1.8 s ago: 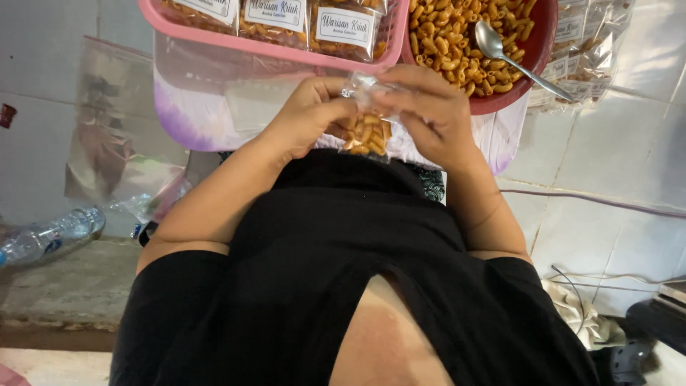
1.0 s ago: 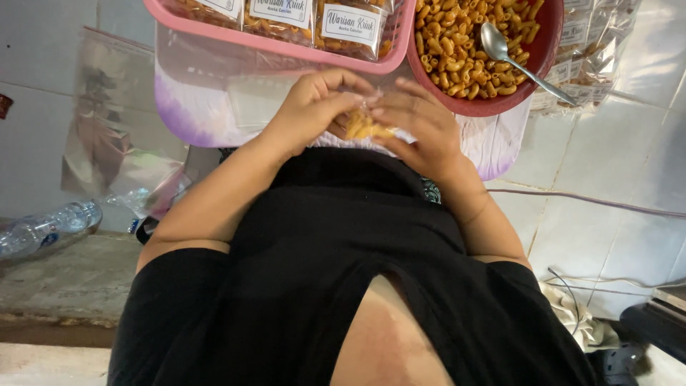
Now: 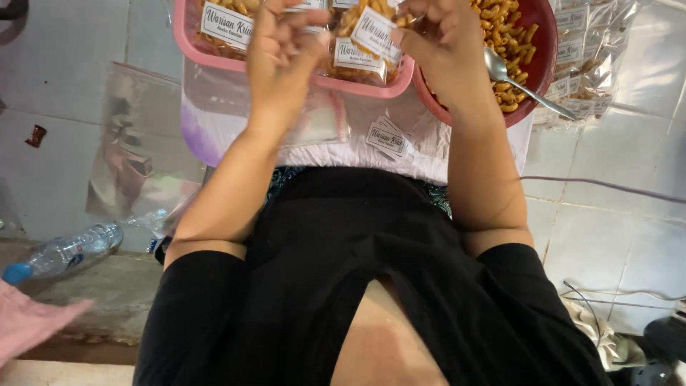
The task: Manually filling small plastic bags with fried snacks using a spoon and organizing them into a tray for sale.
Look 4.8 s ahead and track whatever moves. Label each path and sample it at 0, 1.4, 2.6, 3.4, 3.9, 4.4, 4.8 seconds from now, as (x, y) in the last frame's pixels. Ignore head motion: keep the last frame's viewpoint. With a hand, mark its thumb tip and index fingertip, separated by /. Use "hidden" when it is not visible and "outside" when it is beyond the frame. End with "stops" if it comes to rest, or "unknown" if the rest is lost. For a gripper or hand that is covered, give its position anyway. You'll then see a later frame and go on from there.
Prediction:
labeled snack packet: (375, 30) outside stops
small clear plastic bag: hidden hidden hidden hidden (390, 96) (387, 64) (376, 71)
left hand: (327, 45)/(302, 1) (359, 69)/(364, 40) (359, 15)/outside (375, 52)/(377, 25) (350, 119)/(370, 45) (354, 84)/(345, 49) (332, 78)/(313, 18)
right hand: (396, 42)/(402, 10) (357, 123)/(355, 117) (328, 141)/(324, 130) (343, 127)/(344, 118) (424, 72)/(423, 47) (409, 113)/(423, 44) (417, 108)/(433, 47)

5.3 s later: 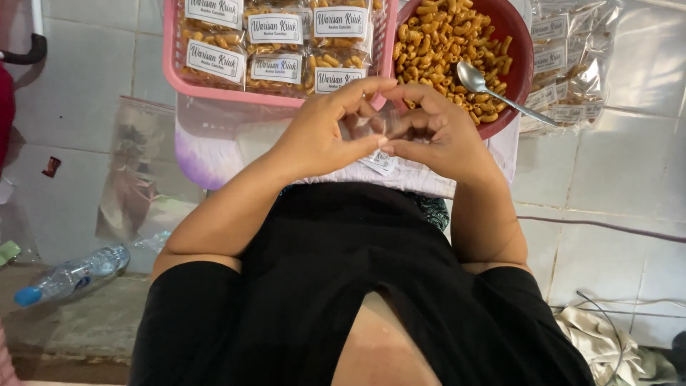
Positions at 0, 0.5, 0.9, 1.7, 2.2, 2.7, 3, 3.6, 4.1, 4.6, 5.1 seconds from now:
small clear plastic bag: (373, 120) (384, 131) (396, 137) (394, 142) (388, 138) (382, 134) (387, 132) (434, 117) (416, 127) (396, 129) (406, 123)
left hand: (380, 144)/(391, 82) (376, 153)/(392, 112) (371, 157)/(397, 141) (376, 161)/(373, 155) (381, 162)/(376, 159) (359, 151)/(390, 109) (358, 146)/(378, 113) (429, 137)/(395, 23) (413, 93)/(393, 28) (419, 129)/(425, 54) (389, 80)/(416, 44)
right hand: (389, 154)/(388, 96) (392, 160)/(402, 104) (390, 169)/(399, 112) (391, 158)/(401, 126) (398, 156)/(392, 158) (422, 143)/(398, 147) (415, 155)/(401, 148) (452, 125)/(456, 123) (441, 140)/(443, 137) (426, 153)/(418, 140) (418, 166)/(426, 136)

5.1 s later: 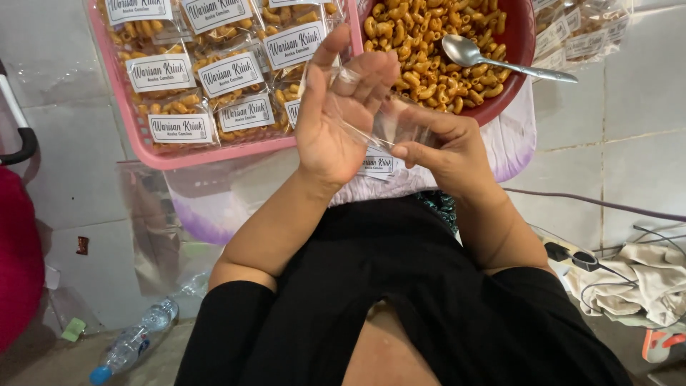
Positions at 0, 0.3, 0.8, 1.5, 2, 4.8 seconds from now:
small clear plastic bag: (367, 116) (369, 113) (370, 113) (325, 91) (310, 96) (303, 96)
metal spoon: (499, 64) (499, 64) (499, 64) (482, 63) (410, 24) hidden
left hand: (326, 82)/(344, 33) (357, 87)/(353, 46) (332, 63)/(325, 47) (275, 51)/(271, 36) (252, 54)/(249, 36) (248, 57)/(245, 41)
right hand: (397, 153)/(397, 118) (397, 137)/(390, 111) (444, 140)/(437, 113) (536, 76)/(536, 58) (494, 23)/(475, 14) outside/(408, 0)

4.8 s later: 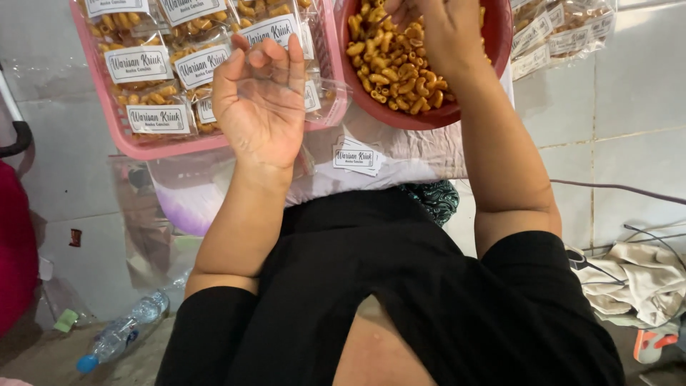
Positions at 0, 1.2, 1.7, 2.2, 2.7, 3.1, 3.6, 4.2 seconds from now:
small clear plastic bag: (295, 94) (293, 99) (294, 99) (293, 98) (297, 96) (301, 96) (303, 97) (318, 82)
metal spoon: hidden hidden (523, 34) (502, 41) (479, 48) (441, 63) (486, 27) (491, 37)
left hand: (238, 57)/(234, 40) (239, 60)/(233, 44) (241, 59)/(236, 44) (237, 59)/(233, 43) (244, 57)/(238, 41) (249, 57)/(243, 42) (254, 59)/(247, 43) (267, 46)/(262, 32)

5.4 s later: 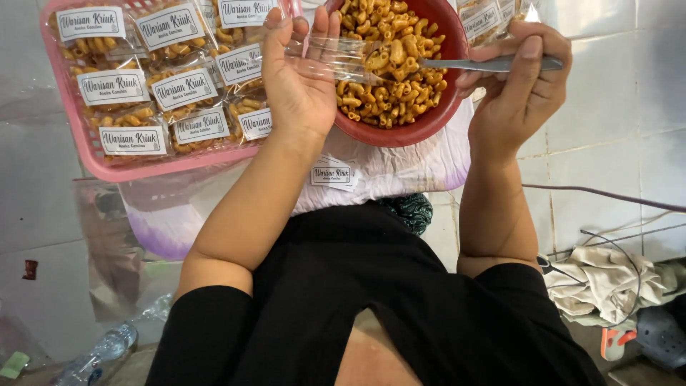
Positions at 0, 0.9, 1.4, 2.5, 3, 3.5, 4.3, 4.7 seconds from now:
small clear plastic bag: (334, 59) (368, 46) (373, 43) (348, 52) (348, 49) (352, 44) (360, 46) (365, 53)
metal spoon: (463, 64) (409, 40) (491, 23) (441, 70) (500, 45) (413, 62) (433, 90) (422, 91)
left hand: (286, 27)/(273, 14) (318, 18)/(327, 9) (327, 18)/(336, 12) (299, 26)/(314, 20) (298, 24)/(314, 25) (309, 26)/(324, 23) (314, 22)/(329, 18) (319, 22)/(332, 19)
right hand: (540, 50)/(524, 32) (447, 49)/(443, 15) (617, 93)/(590, 46) (497, 54)/(486, 43) (609, 34)/(600, 12) (472, 73)/(471, 50) (478, 77)/(483, 72) (423, 92)/(460, 53)

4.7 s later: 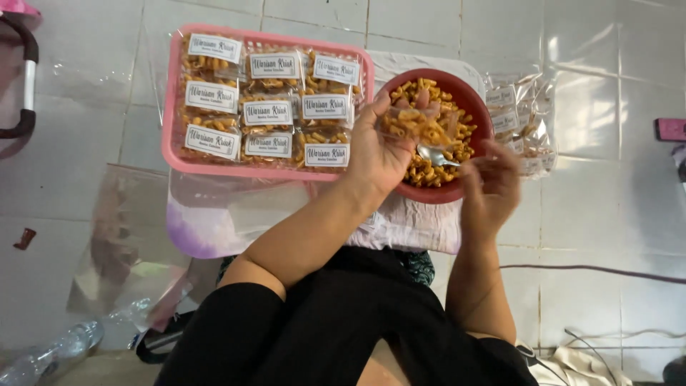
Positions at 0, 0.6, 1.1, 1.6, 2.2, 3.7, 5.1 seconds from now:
small clear plastic bag: (414, 125) (423, 148) (425, 220) (412, 207) (403, 192) (435, 134) (436, 112)
left hand: (384, 95)/(392, 95) (392, 137)/(412, 115) (387, 258)/(412, 225) (393, 232)/(423, 201) (398, 218)/(420, 191) (435, 169)/(437, 122) (399, 146)/(409, 108)
right hand: (457, 166)/(492, 143) (432, 161)/(488, 120) (430, 226)/(431, 173) (417, 213)/(396, 178) (418, 215)/(422, 190) (448, 135)/(468, 129) (427, 141)/(493, 61)

